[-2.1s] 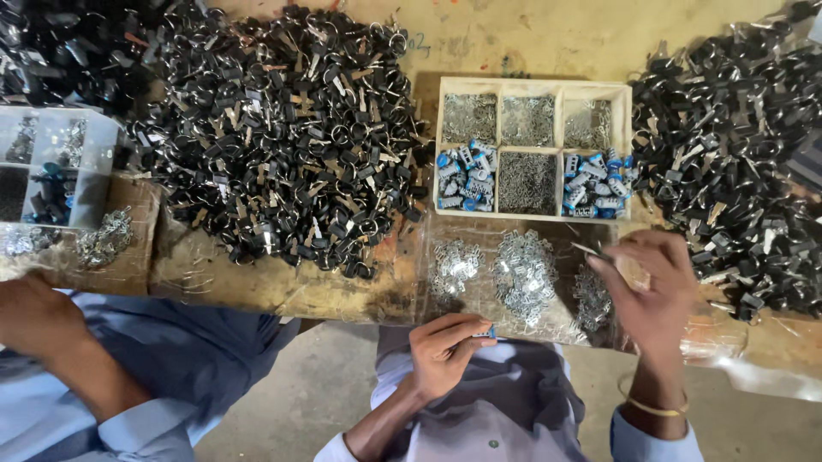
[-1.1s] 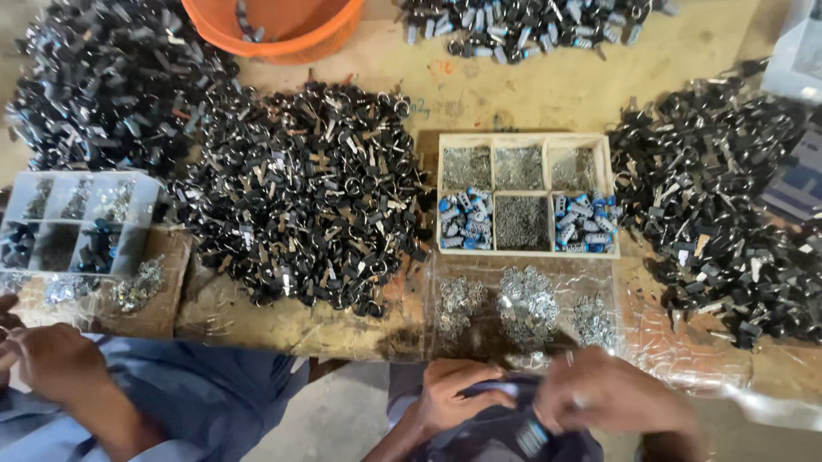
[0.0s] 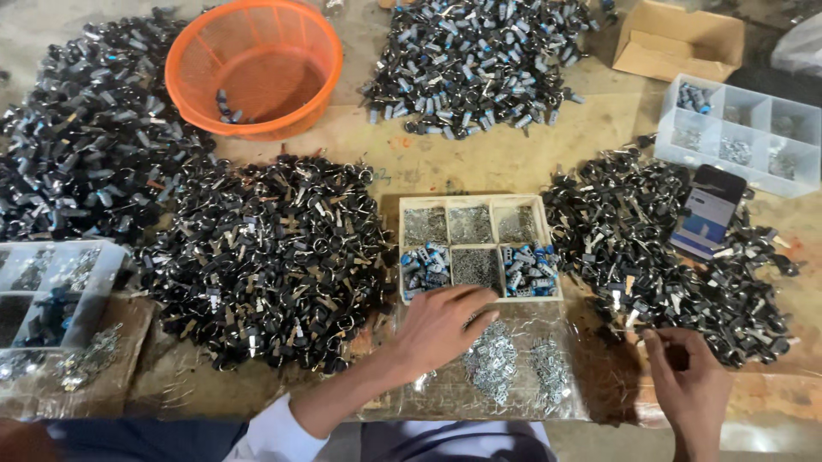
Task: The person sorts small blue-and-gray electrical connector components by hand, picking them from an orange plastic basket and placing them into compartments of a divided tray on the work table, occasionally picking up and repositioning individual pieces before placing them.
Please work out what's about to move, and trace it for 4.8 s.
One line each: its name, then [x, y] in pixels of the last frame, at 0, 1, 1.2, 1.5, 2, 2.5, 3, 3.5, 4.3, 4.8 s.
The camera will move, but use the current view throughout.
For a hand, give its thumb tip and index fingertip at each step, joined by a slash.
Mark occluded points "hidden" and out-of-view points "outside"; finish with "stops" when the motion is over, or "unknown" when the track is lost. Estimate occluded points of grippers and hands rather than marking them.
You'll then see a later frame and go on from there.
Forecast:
blue-and-gray lock cylinder: hidden [483, 278] [459, 276] [446, 269] [442, 271] [454, 286] [452, 289] [467, 281] [469, 291] [467, 294]
black-headed keys on a ring: [661, 344] [548, 323] [543, 322] [543, 322] [543, 322] hidden hidden hidden hidden hidden
left hand: [495, 318]/[492, 306] [493, 285]/[503, 269] [466, 284]/[470, 270] [441, 279]/[441, 261] [441, 282]/[438, 266] [454, 283]/[454, 272] [453, 288]/[452, 279] [465, 295]/[464, 279] [471, 300]/[465, 283] [469, 301]/[462, 286]
right hand: [649, 334]/[661, 335] [541, 334]/[542, 321] [514, 397]/[508, 389] unknown

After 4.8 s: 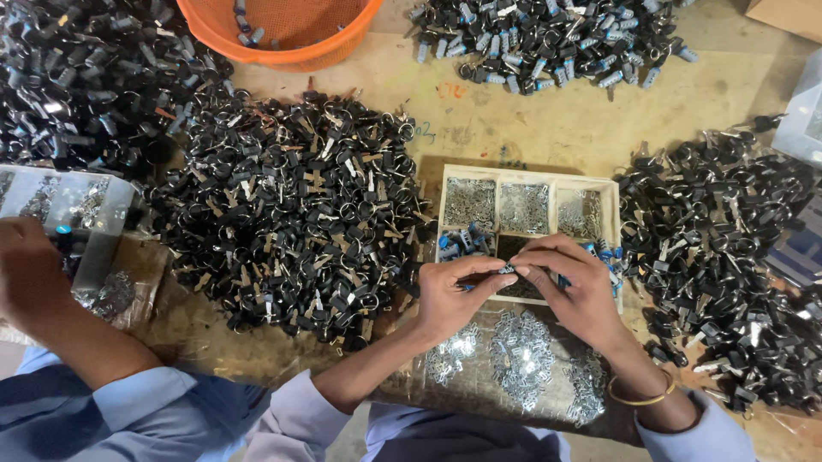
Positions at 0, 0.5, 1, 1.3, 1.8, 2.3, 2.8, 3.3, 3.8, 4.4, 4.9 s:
right hand: [523, 272]/[520, 258] [525, 272]/[515, 262] [519, 275]/[510, 266] [520, 278]/[512, 267] [535, 265]/[539, 257] [523, 275]/[518, 265] [521, 275]/[510, 267] [523, 280]/[512, 267] [529, 275]/[527, 260] [520, 271]/[518, 260] [529, 273]/[519, 256]

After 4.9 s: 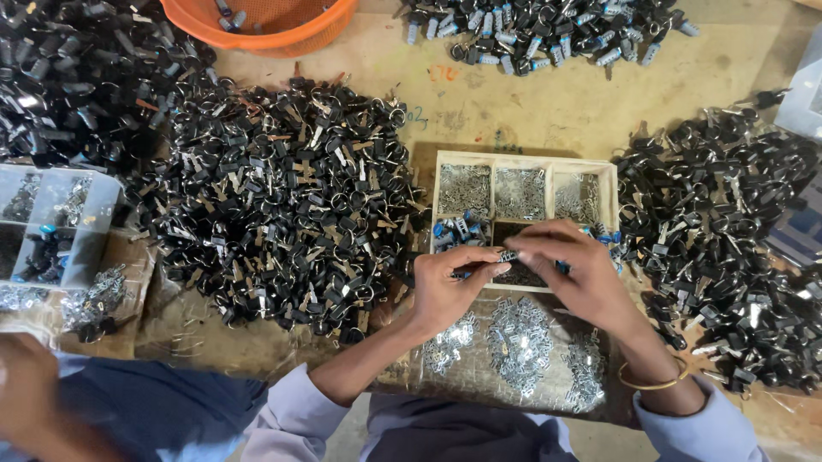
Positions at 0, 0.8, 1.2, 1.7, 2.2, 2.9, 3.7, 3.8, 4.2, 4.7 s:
blue-and-gray lock cylinder: [506, 255] [510, 257] [510, 260] [509, 262] [511, 256] [491, 282] [484, 397] [487, 399] [490, 398] [465, 387]
left hand: [500, 267]/[497, 254] [501, 269]/[498, 256] [501, 270]/[498, 258] [503, 269]/[502, 258] [502, 269]/[499, 256] [478, 305]/[470, 291] [479, 414]/[474, 397] [481, 413]/[475, 397] [473, 409]/[474, 399] [462, 401]/[459, 383]
right hand: [526, 257]/[516, 240] [520, 251]/[521, 242] [519, 255]/[521, 245] [529, 266]/[522, 249] [587, 312]/[589, 301] [542, 406]/[564, 371] [514, 416]/[516, 405] [507, 410]/[514, 401] [500, 414]/[503, 396] [503, 420]/[492, 403]

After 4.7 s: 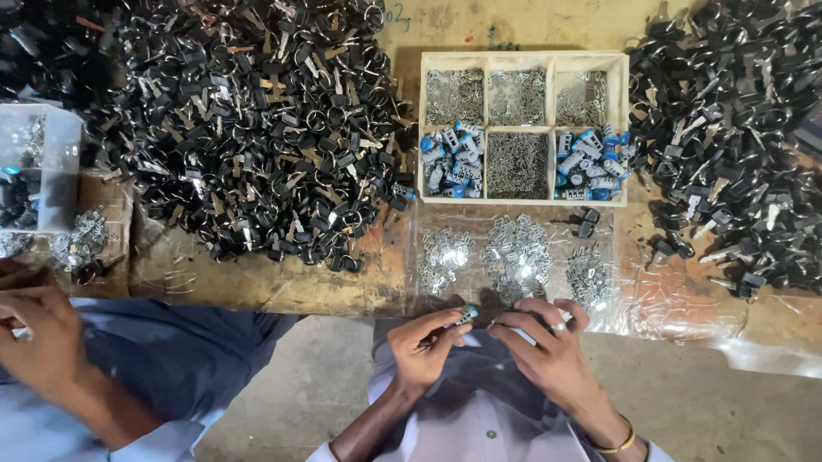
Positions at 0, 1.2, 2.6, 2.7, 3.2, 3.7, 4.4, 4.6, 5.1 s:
blue-and-gray lock cylinder: [466, 314] [493, 317] [479, 309] [481, 308] [461, 308] [467, 310] [488, 313] [490, 316] [474, 312]
left hand: [464, 328]/[460, 312] [478, 331]/[476, 319] [473, 323]/[471, 306] [473, 323]/[471, 307] [454, 320]/[452, 305] [460, 323]/[457, 307] [478, 327]/[477, 312] [479, 331]/[478, 321] [464, 324]/[463, 310]
right hand: [505, 343]/[493, 327] [502, 334]/[505, 317] [493, 323]/[500, 309] [493, 322]/[502, 307] [482, 303]/[477, 276] [502, 337]/[492, 323] [497, 330]/[502, 320] [497, 339]/[495, 322] [495, 340]/[501, 309]

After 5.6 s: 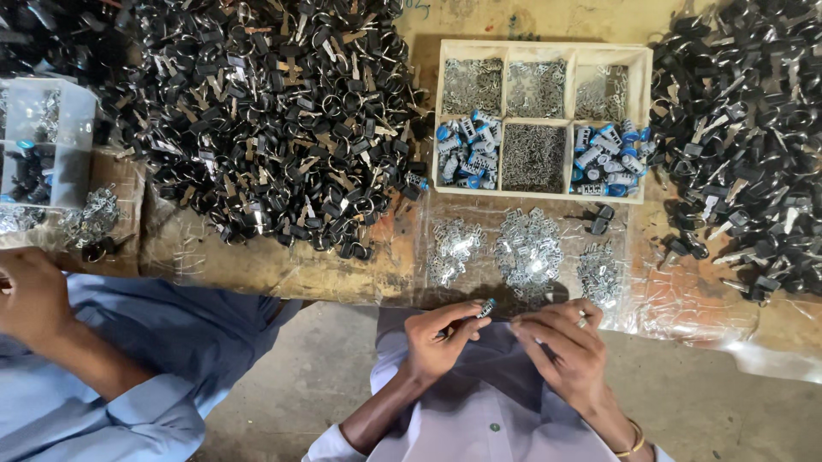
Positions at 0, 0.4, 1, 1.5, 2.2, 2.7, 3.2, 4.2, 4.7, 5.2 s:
blue-and-gray lock cylinder: [485, 308] [499, 310] [502, 321] [492, 315] [499, 309] [507, 328] [490, 292] [499, 295] hidden hidden
black-headed keys on a ring: [600, 218] [600, 218] [600, 218] [600, 218] [600, 218] [600, 218] [622, 272] [524, 298] hidden hidden
left hand: [477, 319]/[478, 305] [489, 322]/[488, 306] [488, 328]/[489, 316] [484, 328]/[481, 311] [484, 321]/[486, 305] [496, 333]/[503, 320] [492, 299]/[492, 281] [492, 285]/[459, 281] [503, 313]/[476, 306] [502, 343]/[500, 331]
right hand: [515, 332]/[519, 324] [513, 328]/[522, 315] [564, 319]/[578, 297] [554, 340]/[554, 320] [504, 330]/[510, 312] [507, 336]/[521, 322] [611, 276]/[621, 266] [517, 301]/[519, 294] [526, 337]/[519, 329] [684, 218]/[687, 198]

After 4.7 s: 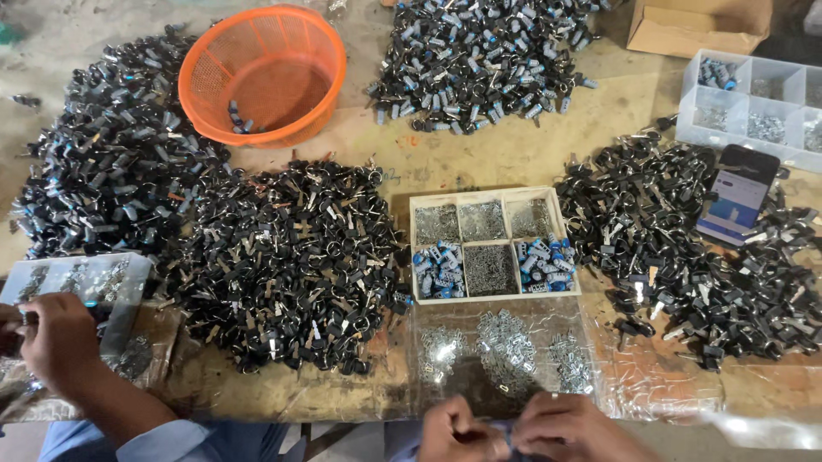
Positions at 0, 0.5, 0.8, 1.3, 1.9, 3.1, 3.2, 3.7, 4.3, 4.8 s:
black-headed keys on a ring: hidden [626, 300] [644, 326] [670, 337] [599, 331] hidden hidden hidden hidden hidden
blue-and-gray lock cylinder: hidden hidden hidden hidden [530, 264] [487, 281] [487, 282] [482, 285] [486, 289] [486, 290]
left hand: [502, 429]/[476, 425] outside/[506, 453] [508, 389]/[502, 386] [531, 277]/[521, 260] [521, 278]/[525, 267] [487, 294]/[484, 274] [486, 294]/[483, 275] [482, 297]/[479, 280] [485, 302]/[480, 284] [485, 304]/[481, 286]
right hand: [529, 453]/[520, 444] [633, 314]/[630, 297] [638, 334]/[642, 315] [663, 341]/[672, 333] [593, 331]/[608, 335] [510, 283]/[510, 273] stops

